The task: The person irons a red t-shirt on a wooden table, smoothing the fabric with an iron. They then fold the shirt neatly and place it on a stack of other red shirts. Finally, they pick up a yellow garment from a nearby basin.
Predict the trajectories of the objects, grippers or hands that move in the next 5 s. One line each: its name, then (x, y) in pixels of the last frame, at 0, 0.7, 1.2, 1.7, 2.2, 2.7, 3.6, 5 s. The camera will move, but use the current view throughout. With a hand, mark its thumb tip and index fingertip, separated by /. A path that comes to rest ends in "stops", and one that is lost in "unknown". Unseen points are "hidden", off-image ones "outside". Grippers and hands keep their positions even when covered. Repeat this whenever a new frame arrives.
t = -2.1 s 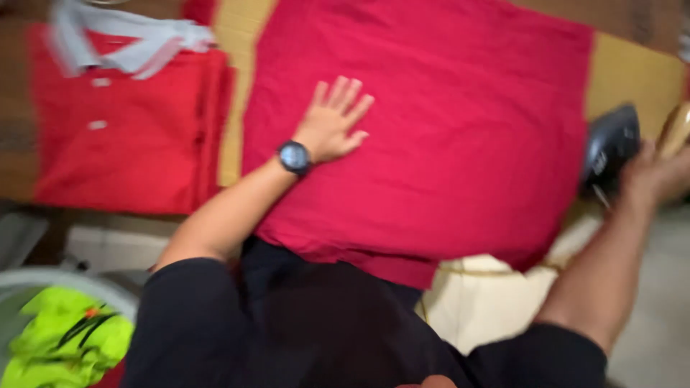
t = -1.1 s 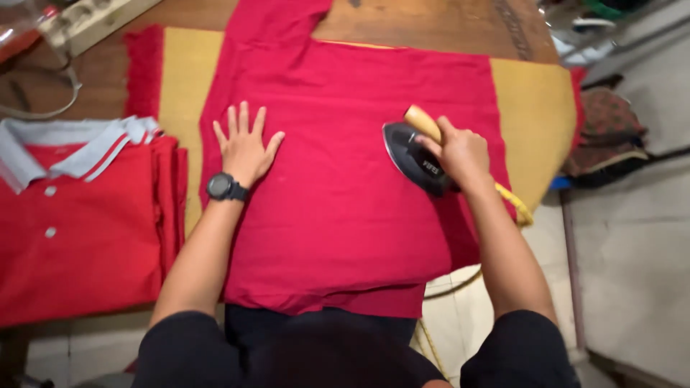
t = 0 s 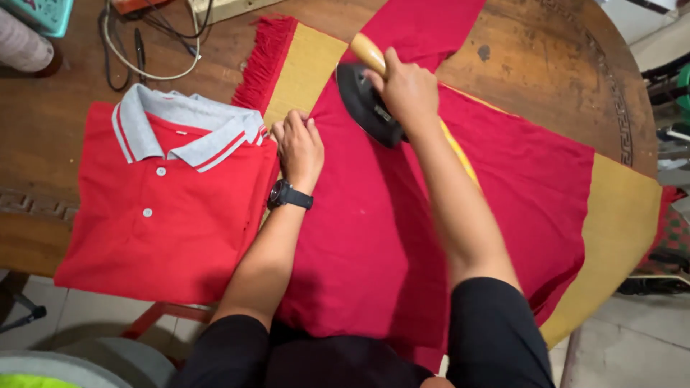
black iron with wooden handle: (373, 97) (514, 210) (485, 181) (445, 131) (573, 184) (546, 254) (562, 210) (361, 202)
left hand: (309, 123)/(308, 121) (305, 125)/(302, 122) (396, 142)/(388, 115) (394, 145)/(388, 113) (394, 143)/(387, 111) (394, 138)/(387, 108) (394, 141)/(389, 109) (277, 233)/(263, 225)
right hand: (363, 73)/(390, 62) (526, 193)/(549, 200) (485, 164)/(507, 160) (440, 108)/(469, 104) (598, 158)/(615, 175) (563, 239)/(587, 246) (578, 187)/(590, 197) (352, 197)/(373, 178)

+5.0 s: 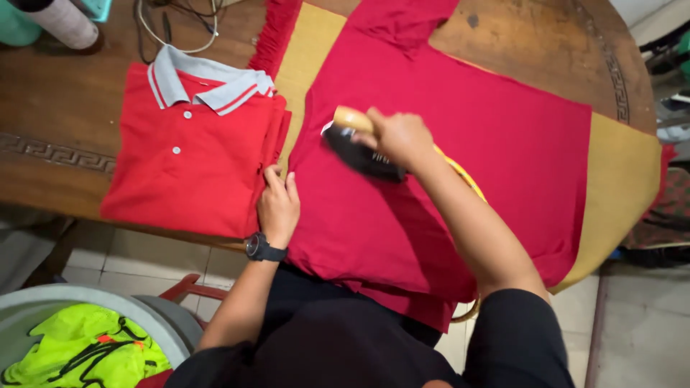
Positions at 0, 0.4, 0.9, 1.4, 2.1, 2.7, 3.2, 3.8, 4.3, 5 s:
black iron with wooden handle: (365, 147) (353, 120) (404, 213) (476, 194) (368, 115) (433, 192) (520, 202) (490, 142) (457, 176) (469, 138)
left hand: (292, 176)/(280, 170) (292, 179)/(281, 172) (281, 183)/(267, 175) (354, 188)/(343, 164) (360, 184)/(336, 155) (352, 184)/(333, 156) (399, 171)/(389, 145) (427, 168)/(429, 136) (421, 159)/(424, 131) (418, 161)/(423, 134)
right hand: (357, 140)/(375, 124) (340, 103)/(363, 94) (394, 210)/(412, 200) (474, 183)/(499, 179) (354, 94)/(376, 83) (433, 179)/(453, 177) (520, 182)/(542, 185) (499, 113)/(519, 127) (466, 157)/(483, 172) (558, 243)/(581, 263)

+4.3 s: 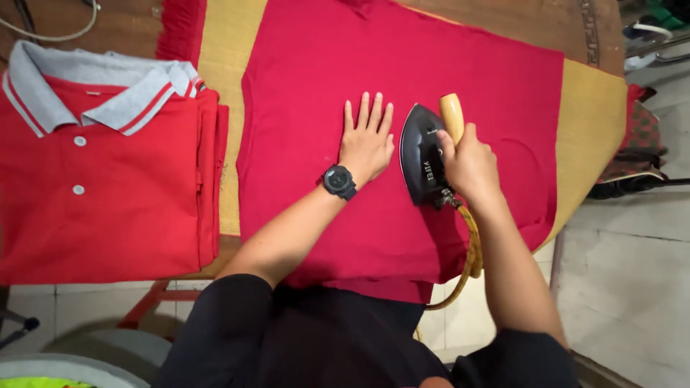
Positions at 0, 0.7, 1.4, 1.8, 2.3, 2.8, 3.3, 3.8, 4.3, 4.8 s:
black iron with wooden handle: (433, 153) (442, 108) (442, 108) (444, 112) (537, 150) (505, 158) (477, 121) (494, 132) (533, 120) (415, 218)
left hand: (392, 136)/(392, 104) (390, 139)/(391, 108) (388, 139)/(390, 109) (389, 140)/(392, 107) (388, 141)/(391, 106) (388, 138)/(391, 103) (391, 130)/(383, 95) (392, 131)/(383, 94) (393, 131)/(386, 93) (381, 122)/(377, 99)
right hand: (442, 133)/(461, 146) (540, 207)/(562, 223) (552, 274)/(569, 282) (456, 73)/(490, 75) (562, 123)/(576, 133) (520, 133)/(534, 136) (496, 85)/(506, 93) (514, 100)/(535, 112) (566, 90)/(560, 100) (409, 233)/(425, 218)

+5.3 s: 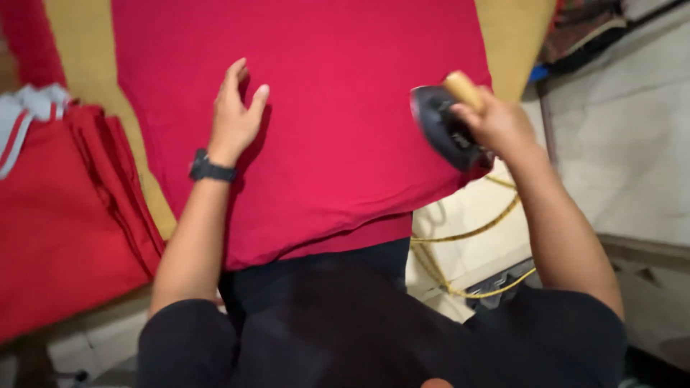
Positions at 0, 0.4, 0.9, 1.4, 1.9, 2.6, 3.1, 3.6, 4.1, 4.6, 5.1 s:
red long-sleeved t-shirt: (307, 97) (307, 97) (307, 97) (307, 97) (307, 97) (307, 97) (307, 97) (307, 97) (333, 99) (321, 107) (321, 137)
black iron with wooden handle: (453, 125) (359, 148) (230, 203) (356, 180) (522, 136) (413, 68) (461, 49) outside stops
left hand: (263, 89)/(244, 61) (202, 224)/(171, 231) (196, 234)/(176, 230) (199, 237)/(187, 231) (263, 162)/(253, 134) (286, 160)/(264, 125) (287, 160)/(265, 125) (243, 95)/(230, 89) outside unknown
right hand: (455, 107)/(472, 99) (364, 158)/(373, 134) (226, 212)/(236, 183) (348, 170)/(371, 160) (521, 111)/(538, 118) (401, 31)/(419, 33) (460, 11)/(482, 22) outside outside outside (461, 52)/(458, 34)

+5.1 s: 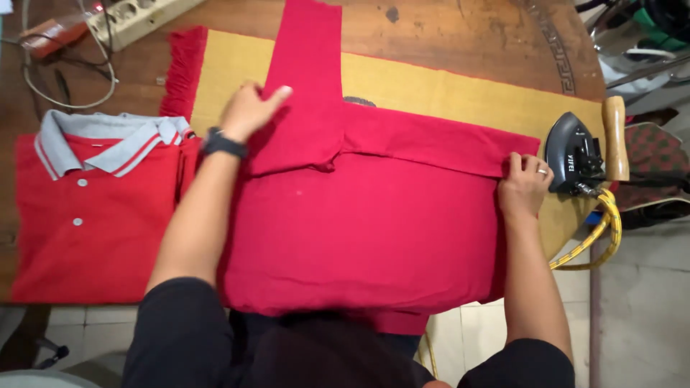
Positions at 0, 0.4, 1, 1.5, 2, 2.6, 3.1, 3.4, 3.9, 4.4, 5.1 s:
red long-sleeved t-shirt: (367, 205) (370, 203) (377, 204) (384, 196) (374, 207) (385, 158) (384, 169) (385, 169) (380, 168) (369, 167) (371, 167)
left hand: (288, 90)/(267, 97) (280, 79)/(272, 74) (294, 139)/(298, 147) (252, 137)/(244, 135) (262, 88)/(247, 81) (231, 3)/(221, 1) (298, 172)/(298, 167) (301, 179)/(301, 176) (284, 111)/(283, 105) (309, 62)/(299, 63) (342, 140)/(340, 137)
right hand: (513, 173)/(514, 158) (528, 159)/(521, 154) (517, 166)/(517, 156) (526, 158)/(526, 151) (518, 146)/(527, 131) (582, 88)/(590, 73) (361, 219)/(374, 204) (379, 221)/(382, 192) (460, 137)/(469, 132) (494, 104)/(503, 106) (490, 106)/(502, 100)

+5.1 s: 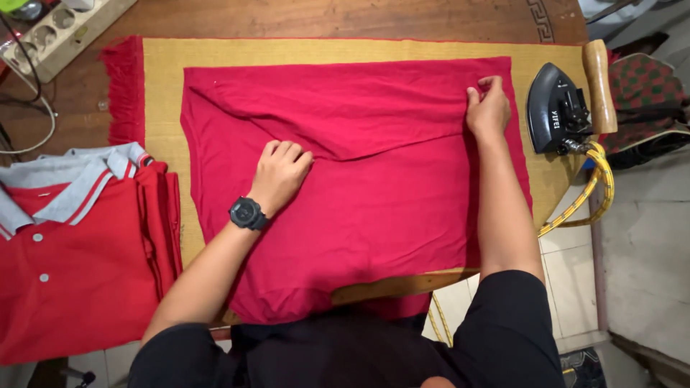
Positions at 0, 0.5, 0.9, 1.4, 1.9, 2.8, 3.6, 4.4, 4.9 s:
red long-sleeved t-shirt: (350, 178) (349, 180) (349, 181) (347, 172) (350, 160) (358, 167) (345, 127) (351, 117) (347, 119)
left hand: (312, 161)/(309, 159) (266, 91)/(254, 78) (251, 74)/(244, 66) (189, 58)/(185, 54) (215, 69)/(193, 43) (204, 231)/(204, 235) (286, 251)/(277, 246) (195, 154)/(187, 152) (212, 166)/(188, 165)
right hand: (470, 89)/(482, 82) (473, 72)/(485, 75) (479, 68)/(499, 69) (513, 65)/(520, 58) (500, 94)/(526, 78) (538, 193)/(540, 190) (492, 128)/(500, 114) (530, 107)/(536, 102) (503, 119)/(532, 115)

